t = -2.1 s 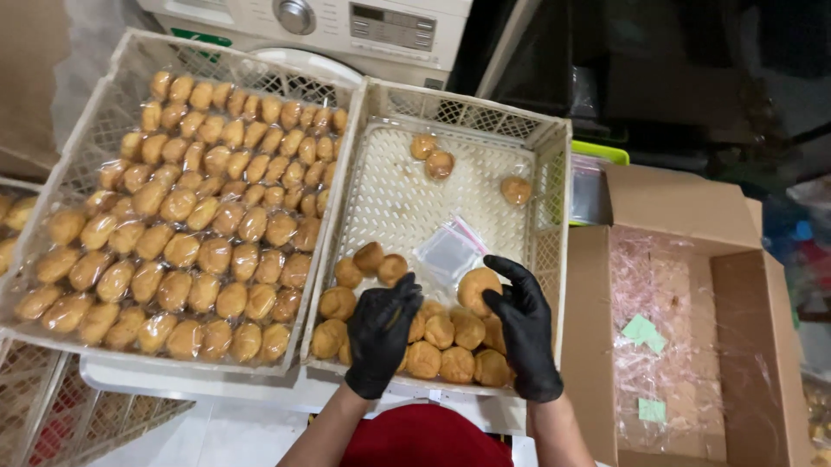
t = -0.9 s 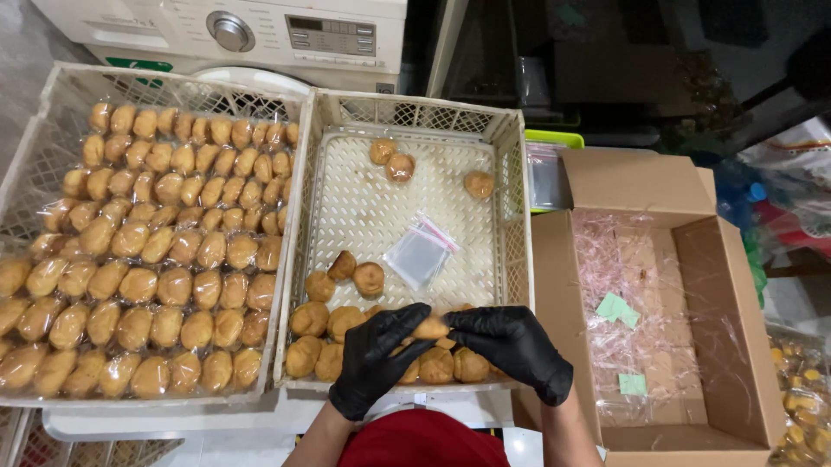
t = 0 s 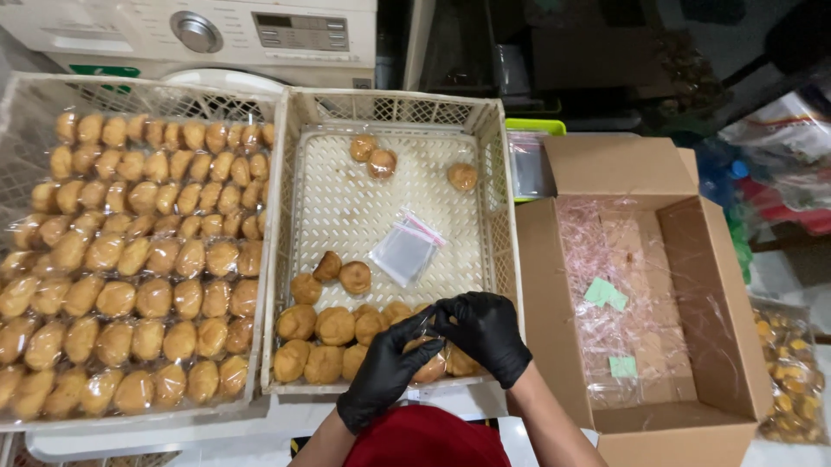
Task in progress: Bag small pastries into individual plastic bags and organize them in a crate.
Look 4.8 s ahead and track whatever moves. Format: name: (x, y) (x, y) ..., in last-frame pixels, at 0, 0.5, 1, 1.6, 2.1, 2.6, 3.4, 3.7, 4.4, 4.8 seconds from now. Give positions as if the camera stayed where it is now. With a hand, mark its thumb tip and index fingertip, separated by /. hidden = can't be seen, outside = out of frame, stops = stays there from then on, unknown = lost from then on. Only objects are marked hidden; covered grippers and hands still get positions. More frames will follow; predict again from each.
round golden pastry: (426, 362) (418, 347) (417, 341) (394, 389) (430, 175) stops
round golden pastry: (355, 276) (355, 276) (355, 276) (355, 276) (355, 276) (355, 276) (355, 276) (353, 273) (384, 310) (395, 306)
small clear plastic bag: (427, 348) (419, 345) (419, 340) (394, 386) (430, 175) stops
small clear plastic bag: hidden hidden hidden hidden (398, 247) (401, 253) (372, 314) (324, 331) (361, 311) (385, 319)
left hand: (440, 343)/(441, 310) (419, 327)/(425, 297) (404, 313)/(419, 300) (382, 372)/(367, 354) (355, 333)/(264, 294) (360, 318)/(355, 297) (348, 320)/(359, 309) (323, 322)/(312, 303) (355, 322)/(351, 291) (389, 330)/(377, 293)
right hand: (439, 311)/(439, 306) (611, 263)/(616, 238) (463, 330)/(464, 331) (413, 339)/(406, 359) (397, 274)/(413, 258) (410, 280)/(421, 271) (385, 307)/(397, 307) (354, 278)/(354, 254) (393, 320)/(369, 287) (403, 312)/(396, 294)

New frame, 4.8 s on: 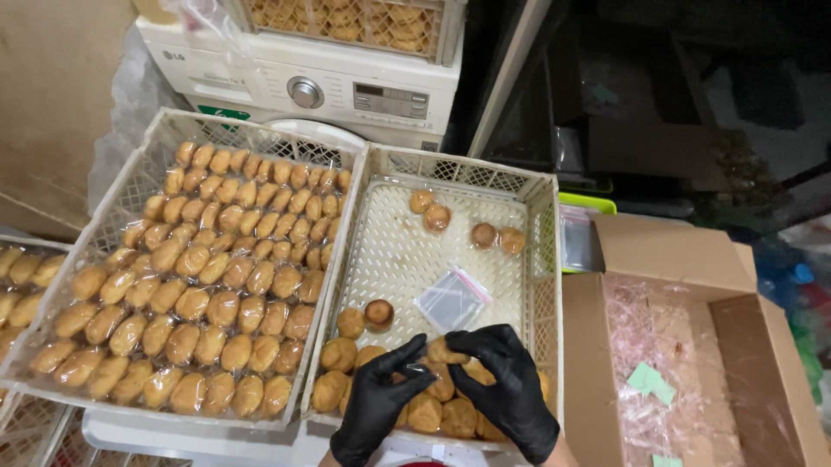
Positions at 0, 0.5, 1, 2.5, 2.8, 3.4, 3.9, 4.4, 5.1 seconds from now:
round golden pastry: (447, 350) (443, 359) (442, 388) (471, 409) (474, 405) (465, 398) (463, 382) (458, 377) (438, 388)
small clear plastic bag: (428, 363) (439, 365) (442, 385) (476, 397) (477, 392) (469, 390) (465, 381) (461, 375) (439, 385)
left hand: (431, 375)/(423, 336) (442, 376)/(442, 339) (457, 413)/(452, 358) (475, 399)/(482, 374) (481, 395)/(480, 356) (482, 393)/(478, 357) (468, 387)/(470, 352) (449, 370)/(453, 334) (438, 367)/(448, 345)
right hand: (452, 358)/(450, 339) (452, 372)/(454, 350) (457, 389)/(452, 377) (490, 353)/(492, 350) (506, 373)/(504, 346) (479, 368)/(488, 355) (645, 345)/(628, 346) (695, 345)/(686, 327) (458, 384)/(469, 366)

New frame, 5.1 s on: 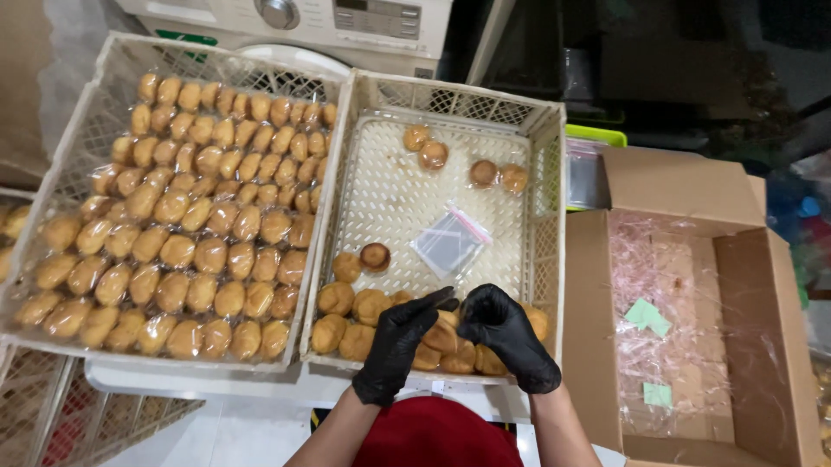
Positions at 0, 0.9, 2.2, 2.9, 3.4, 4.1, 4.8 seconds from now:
round golden pastry: (439, 335) (495, 151) stops
dark-browned round pastry: (374, 257) (374, 257) (370, 267) (452, 293) (453, 314) (449, 353) (465, 357)
small clear plastic bag: (440, 332) (495, 151) stops
small clear plastic bag: hidden (437, 239) (349, 284) (434, 304) (450, 320) (454, 339) (470, 350)
left hand: (437, 312)/(448, 290) (387, 328)/(299, 261) (348, 301)/(340, 278) (438, 315)/(431, 284) (448, 330)/(440, 297) (463, 334)/(457, 293) (477, 347)/(472, 303)
right hand: (458, 329)/(469, 311) (440, 243)/(436, 231) (371, 274)/(379, 244) (456, 303)/(459, 280) (473, 327)/(464, 302) (464, 312)/(465, 295) (594, 302)/(590, 295)

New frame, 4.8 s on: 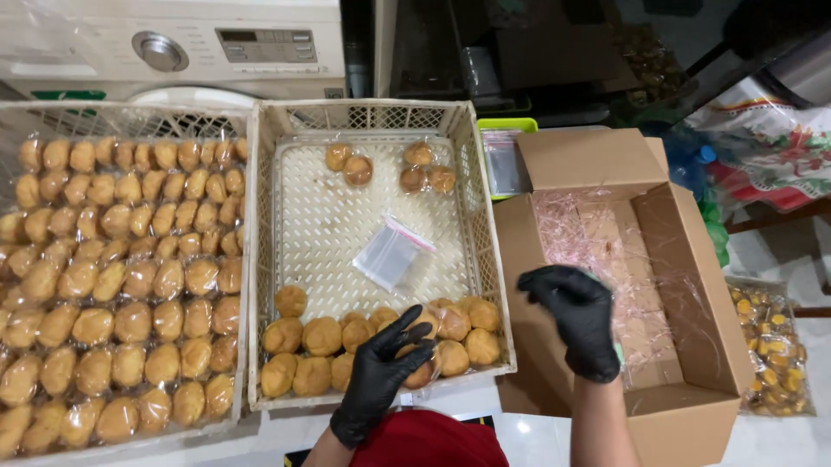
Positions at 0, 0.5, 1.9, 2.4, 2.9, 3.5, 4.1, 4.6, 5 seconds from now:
dark-browned round pastry: (415, 367) (432, 373) (404, 352) (400, 389) (325, 211) stops
round golden pastry: (291, 301) (291, 301) (291, 301) (291, 301) (291, 301) (291, 301) (291, 301) (303, 294) (447, 304)
small clear plastic bag: (418, 359) (436, 358) (406, 348) (400, 385) (325, 211) stops
small clear plastic bag: hidden hidden hidden hidden (386, 259) (396, 271) (298, 328) (280, 356) (376, 323)
left hand: (430, 353)/(418, 310) (447, 362)/(439, 319) (384, 329)/(400, 314) (392, 390)/(384, 347) (340, 383)/(243, 307) (312, 331)/(314, 312) (277, 341)/(277, 321) (279, 357)/(274, 341) (360, 327)/(361, 314)
right hand: (526, 286)/(521, 280) (450, 316)/(461, 323) (420, 337)/(420, 310) (433, 370)/(421, 378) (393, 269)/(403, 262) (405, 293)/(416, 285) (308, 326)/(311, 316) (298, 308)/(286, 274) (449, 304)/(450, 278)

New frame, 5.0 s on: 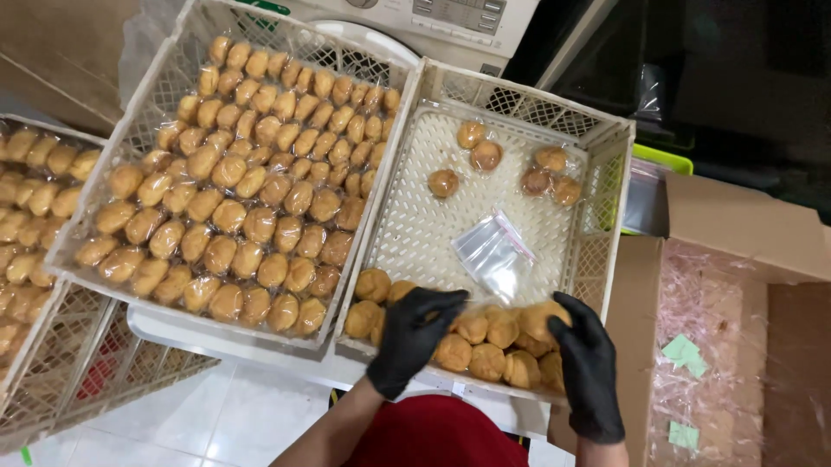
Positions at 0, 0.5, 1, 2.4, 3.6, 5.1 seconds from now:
round golden pastry: (545, 319) (568, 329) (565, 335) (539, 326) (528, 325) (504, 347)
small clear plastic bag: (475, 311) (534, 329) (547, 339) (523, 328) (517, 328) (501, 349)
left hand: (458, 309)/(464, 297) (522, 337)/(529, 314) (529, 344)/(543, 329) (519, 343)/(519, 309) (517, 344)/(515, 306) (526, 365)/(528, 329)
right hand: (549, 321)/(557, 295) (574, 334)/(593, 319) (579, 338)/(593, 346) (544, 337)/(555, 326) (534, 339)/(543, 325) (537, 361)/(523, 348)

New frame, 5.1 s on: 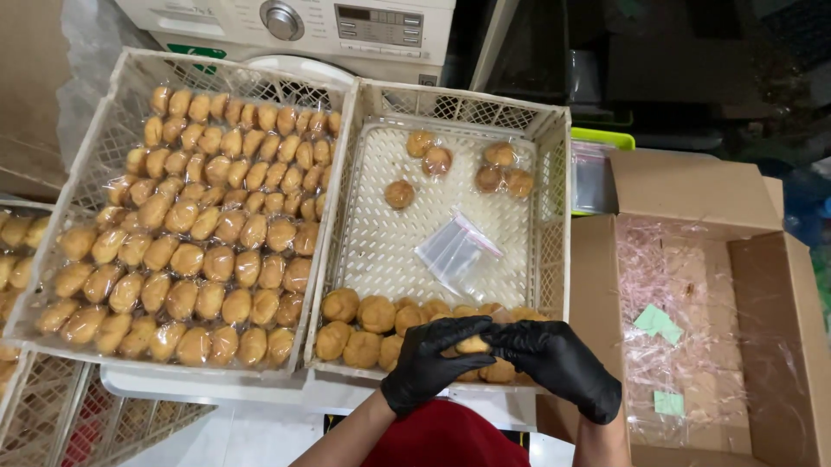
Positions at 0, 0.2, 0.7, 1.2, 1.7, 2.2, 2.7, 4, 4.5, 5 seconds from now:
round golden pastry: (471, 342) (463, 348) (487, 364) (482, 353) (478, 342) (481, 370) (429, 155) stops
round golden pastry: hidden hidden hidden (547, 327) (547, 327) (547, 327) (547, 327) (547, 315) (534, 328) (529, 333)
small clear plastic bag: (469, 345) (463, 349) (491, 349) (484, 350) (479, 342) (481, 370) (429, 155) stops
small clear plastic bag: hidden hidden hidden hidden hidden hidden (469, 247) (490, 297) (513, 322) (511, 333)
left hand: (491, 357)/(485, 321) (493, 355)/(489, 322) (495, 349)/(498, 311) (482, 337)/(481, 298) (466, 310)/(477, 290) (463, 326)/(471, 304) (469, 235)/(456, 207) (481, 307)/(484, 294) (506, 339)/(517, 323) (514, 351)/(510, 316)
right hand: (506, 351)/(489, 340) (498, 351)/(494, 356) (504, 311)/(506, 309) (722, 312)/(724, 291) (519, 350)/(522, 346) (503, 354)/(490, 346) (564, 328)/(551, 327) (539, 317)/(553, 285) (538, 321)/(543, 312) (532, 353)/(540, 332)

